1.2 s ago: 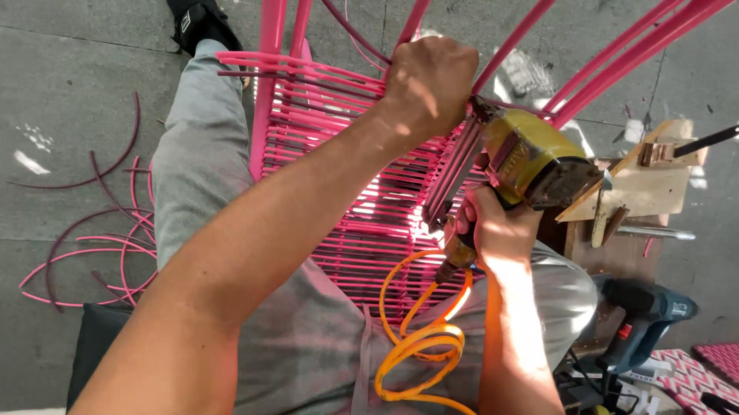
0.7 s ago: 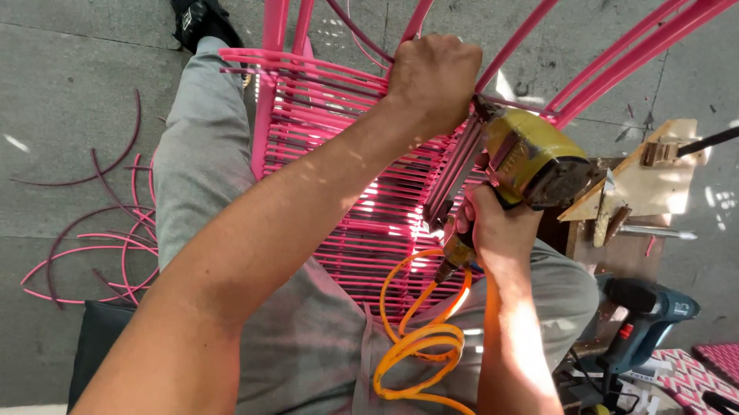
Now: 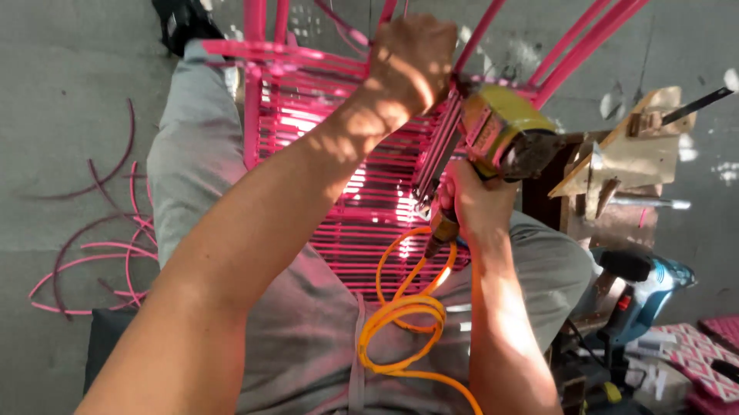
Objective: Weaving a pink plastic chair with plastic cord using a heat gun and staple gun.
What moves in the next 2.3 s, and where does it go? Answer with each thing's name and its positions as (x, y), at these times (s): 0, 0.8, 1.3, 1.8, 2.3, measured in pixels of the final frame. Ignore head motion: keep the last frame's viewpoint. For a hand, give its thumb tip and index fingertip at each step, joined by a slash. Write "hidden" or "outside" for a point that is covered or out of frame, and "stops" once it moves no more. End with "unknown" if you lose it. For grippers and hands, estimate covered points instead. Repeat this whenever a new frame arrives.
yellow pneumatic staple gun: (491, 138) (497, 203) (446, 162) (442, 143) (437, 141)
pink woven plastic chair: (372, 173) (402, 161) (367, 154) (358, 155) (356, 152)
orange coiled air hose: (404, 311) (430, 338) (386, 330) (359, 333) (353, 333)
dark maroon plastic cord: (360, 40) (307, 9) (288, 25) (298, 24) (301, 23)
left hand: (443, 57)/(437, 57) (399, 67)/(388, 64) (375, 68)/(372, 63) (375, 65)/(374, 57) (378, 63)/(377, 57)
right hand: (453, 163)/(463, 158) (463, 228)/(466, 235) (408, 189)/(415, 197) (400, 174)/(405, 137) (393, 172)/(403, 138)

